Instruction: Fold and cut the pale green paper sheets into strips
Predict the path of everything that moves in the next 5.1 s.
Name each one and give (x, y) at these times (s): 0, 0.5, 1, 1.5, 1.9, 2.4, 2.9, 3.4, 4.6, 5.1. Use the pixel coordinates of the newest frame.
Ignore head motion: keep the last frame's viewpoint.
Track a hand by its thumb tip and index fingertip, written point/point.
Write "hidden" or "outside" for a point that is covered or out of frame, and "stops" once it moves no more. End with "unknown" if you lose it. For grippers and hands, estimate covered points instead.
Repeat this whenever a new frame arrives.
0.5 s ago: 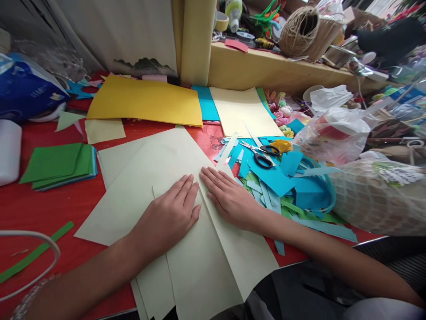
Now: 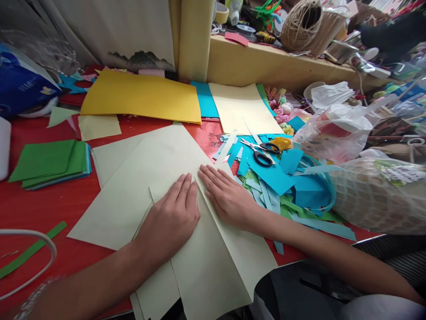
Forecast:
pale green paper sheet (torn to a half): (200, 251) (203, 253) (200, 247) (192, 233) (193, 234) (194, 235) (192, 233) hidden (191, 231) (191, 231)
pale green paper half sheet: (240, 233) (239, 231) (239, 230) (234, 212) (235, 213) (235, 215) (235, 214) hidden (234, 214) hidden
left hand: (195, 203)/(197, 181) (196, 203)/(197, 184) (199, 206)/(196, 180) (197, 203)/(195, 174) (198, 207)/(197, 177) (197, 201)/(195, 175) (175, 170)/(167, 177) (177, 168)/(178, 159) (164, 172)/(170, 174) (161, 173)/(168, 176)

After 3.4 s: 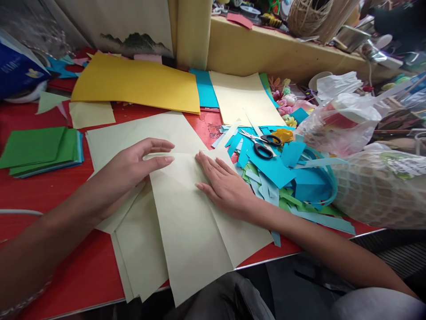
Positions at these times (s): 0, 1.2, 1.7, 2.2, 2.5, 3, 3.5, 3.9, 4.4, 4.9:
left hand: (172, 157)/(173, 149) (159, 162)/(166, 164) (156, 164)/(164, 167) (157, 169)/(163, 171) (155, 171)/(163, 171) (154, 155)/(159, 143) (196, 203)/(193, 169) (198, 201)/(193, 168) (198, 199)/(193, 168) (200, 198)/(193, 167)

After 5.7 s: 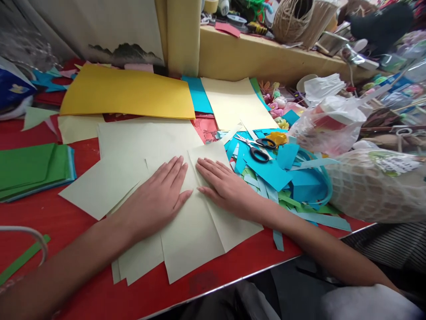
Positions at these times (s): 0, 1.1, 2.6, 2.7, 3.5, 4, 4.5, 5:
pale green paper sheet (torn to a half): (182, 209) (186, 211) hidden (181, 212) (184, 210) (180, 209) (174, 202) (175, 201)

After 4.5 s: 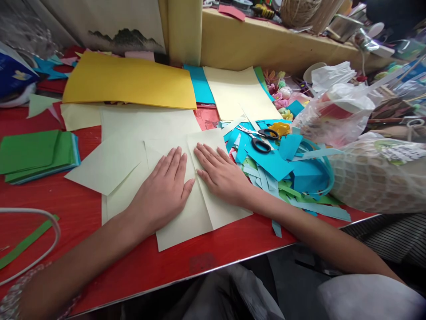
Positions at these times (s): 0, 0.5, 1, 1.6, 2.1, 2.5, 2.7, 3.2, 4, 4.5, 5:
pale green paper sheet (torn to a half): (175, 188) (177, 188) (178, 189) (175, 181) (172, 174) (173, 175) (174, 176) (173, 177) (175, 167) (172, 170) (171, 170)
pale green paper half sheet: (216, 176) (217, 175) (218, 175) (217, 174) (213, 166) (214, 165) (214, 165) (214, 164) stops

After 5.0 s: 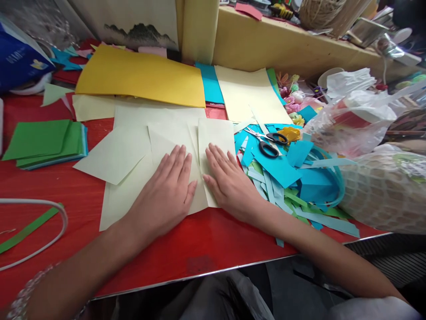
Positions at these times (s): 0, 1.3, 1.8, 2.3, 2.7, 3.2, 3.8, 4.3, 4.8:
pale green paper sheet (torn to a half): (175, 167) (172, 163) (177, 160) (174, 155) (173, 157) (171, 159) (175, 156) (164, 159) (161, 160)
pale green paper half sheet: (220, 162) (219, 157) (216, 153) (216, 150) (216, 151) (217, 151) (214, 150) stops
left hand: (195, 183)/(192, 154) (201, 188)/(191, 160) (194, 180)/(198, 148) (199, 188)/(196, 161) (199, 189)/(194, 161) (198, 191)/(196, 163) (200, 203)/(209, 190) (200, 206)/(208, 193) (203, 205)/(210, 192)

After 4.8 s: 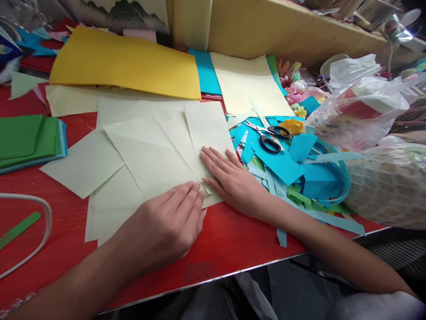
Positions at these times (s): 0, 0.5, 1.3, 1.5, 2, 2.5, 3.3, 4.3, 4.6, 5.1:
pale green paper sheet (torn to a half): (152, 160) (141, 167) (119, 188) (109, 193) (174, 222) (168, 260) (172, 241) (179, 253) (164, 273) (180, 280)
pale green paper half sheet: (211, 145) (213, 145) (213, 145) (213, 145) (208, 157) (201, 198) (214, 192) (253, 219) (186, 260) (193, 259)
loose pale green paper sheet: (92, 160) (92, 160) (92, 160) (92, 160) (92, 160) (72, 169) hidden hidden hidden hidden
left hand: (200, 208)/(207, 194) (201, 210)/(206, 197) (203, 220)/(204, 202) (205, 227)/(202, 209) (191, 203)/(198, 187) (122, 144)/(92, 131) (107, 196)/(92, 159) (160, 260)/(159, 219) (108, 218)/(116, 192) (152, 188)/(137, 174)
right hand: (204, 179)/(199, 155) (204, 179)/(200, 154) (205, 177)/(199, 153) (206, 176)/(200, 153) (199, 191)/(194, 165) (192, 267)/(163, 230) (187, 238)/(167, 212) (295, 283)/(277, 273) outside outside

